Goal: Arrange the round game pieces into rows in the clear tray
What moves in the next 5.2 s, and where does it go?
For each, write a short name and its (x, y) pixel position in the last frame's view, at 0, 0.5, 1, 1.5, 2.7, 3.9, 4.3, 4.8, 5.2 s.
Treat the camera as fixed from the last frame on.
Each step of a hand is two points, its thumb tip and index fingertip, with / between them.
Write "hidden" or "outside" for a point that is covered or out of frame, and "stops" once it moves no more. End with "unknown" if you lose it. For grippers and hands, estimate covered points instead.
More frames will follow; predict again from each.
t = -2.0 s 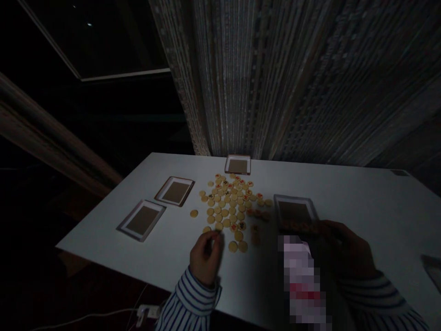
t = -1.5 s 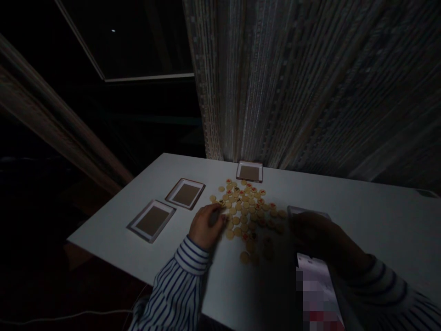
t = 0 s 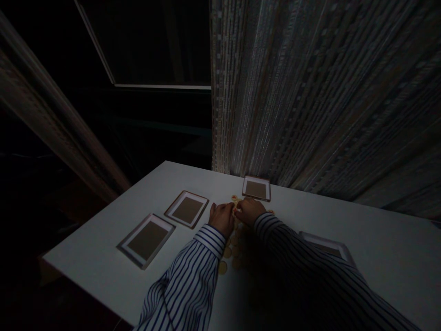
round wooden piece with red character: hidden hidden (235, 208) (234, 203) (244, 206) (268, 219) (276, 229) (287, 233) (295, 235)
left hand: (230, 216)/(234, 205) (230, 216)/(234, 204) (228, 214)/(232, 202) (226, 209)/(231, 198) (235, 207)/(239, 199) (267, 221)/(262, 214) (274, 230)/(271, 222) (286, 233)/(280, 226) (296, 235)/(289, 227)
right hand: (236, 211)/(239, 209) (235, 211)/(239, 210) (234, 209)/(238, 210) (235, 207)/(238, 205) (246, 211)/(248, 204) (271, 230)/(271, 220) (278, 239)/(276, 225) (308, 235)/(299, 227) (323, 234)/(311, 227)

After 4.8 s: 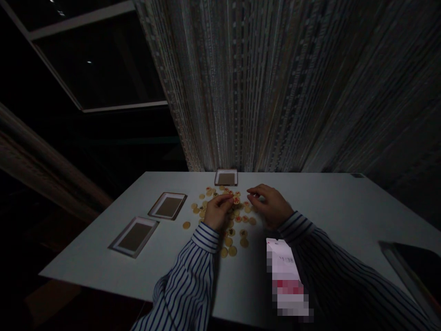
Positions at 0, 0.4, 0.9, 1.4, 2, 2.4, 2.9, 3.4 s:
round wooden piece with red character: (237, 200) (244, 200) (251, 199) (258, 197) (265, 196) (266, 196) stops
left hand: (235, 199)/(233, 197) (243, 199)/(241, 196) (250, 199)/(247, 196) (258, 196)/(254, 195) (266, 195)/(262, 193) (266, 194)/(265, 194) stops
right hand: (249, 197)/(245, 194) (259, 194)/(255, 193) (263, 195)/(257, 194) (263, 196)/(258, 196) (268, 195)/(266, 196) (269, 196)/(267, 196) (269, 198)/(265, 198) (268, 201)/(265, 201)

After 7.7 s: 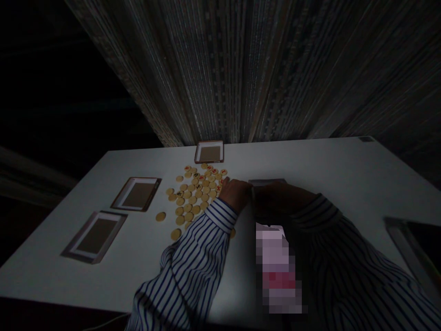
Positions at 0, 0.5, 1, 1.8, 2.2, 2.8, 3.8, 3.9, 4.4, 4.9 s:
left hand: (247, 192)/(253, 189) (247, 192)/(253, 189) (247, 191)/(253, 188) (254, 214)/(259, 207) (254, 217)/(257, 213) (252, 216)/(256, 216) (208, 213)/(212, 209) (204, 217)/(207, 212) (193, 230)/(197, 225) (196, 275)/(200, 257)

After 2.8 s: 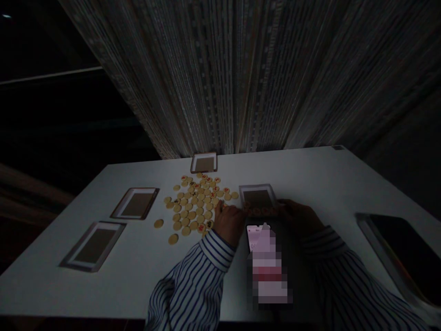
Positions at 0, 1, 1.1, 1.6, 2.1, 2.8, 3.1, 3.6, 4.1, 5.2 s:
plain round wooden piece: hidden hidden (195, 280) (195, 280) (195, 280) (192, 278) (195, 258) (197, 247) stops
left hand: (243, 218)/(247, 218) (203, 214)/(206, 211) (199, 218)/(202, 215) (189, 231)/(193, 226) (193, 272)/(196, 255) (194, 282)/(199, 263) (196, 263)/(197, 247) (200, 252)/(197, 239) (199, 252)/(198, 240) (199, 248)/(199, 236)
right hand: (279, 207)/(274, 202) (282, 203)/(277, 201) (281, 204)/(277, 201) (278, 205)/(274, 204) (256, 223)/(251, 222) (245, 242)/(237, 238) (245, 241)/(238, 236) (248, 233)/(242, 232) (252, 231)/(246, 229) (253, 229)/(245, 228)

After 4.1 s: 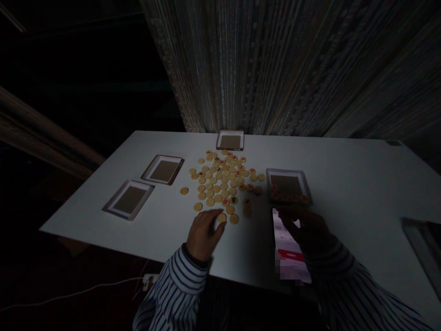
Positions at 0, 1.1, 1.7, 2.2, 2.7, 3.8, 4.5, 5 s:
round wooden piece with red character: (252, 171) (252, 171) (252, 171) (252, 171) (253, 171) hidden (277, 172) (280, 169)
left hand: (223, 222)/(223, 212) (226, 219)/(226, 208) (249, 194)/(253, 185) (252, 186)/(254, 185) (251, 185)/(253, 184) (266, 176)/(267, 177) (281, 176)/(280, 170) (280, 175)/(280, 169)
right hand: (283, 213)/(275, 210) (285, 211)/(276, 208) (297, 181)/(291, 182) (294, 170)/(287, 170) (287, 176)/(284, 177) unknown

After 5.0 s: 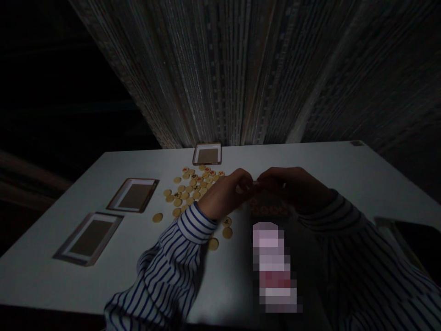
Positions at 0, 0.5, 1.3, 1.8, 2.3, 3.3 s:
left hand: (252, 192)/(251, 186) (255, 187)/(252, 185) (254, 187)/(252, 185) (255, 187)/(252, 186) (251, 200)/(252, 185) (253, 213)/(252, 190)
right hand: (260, 186)/(259, 186) (264, 186)/(258, 188) (259, 192)/(256, 189) (259, 192)/(258, 191) (264, 195)/(261, 193) (260, 199)/(262, 201)

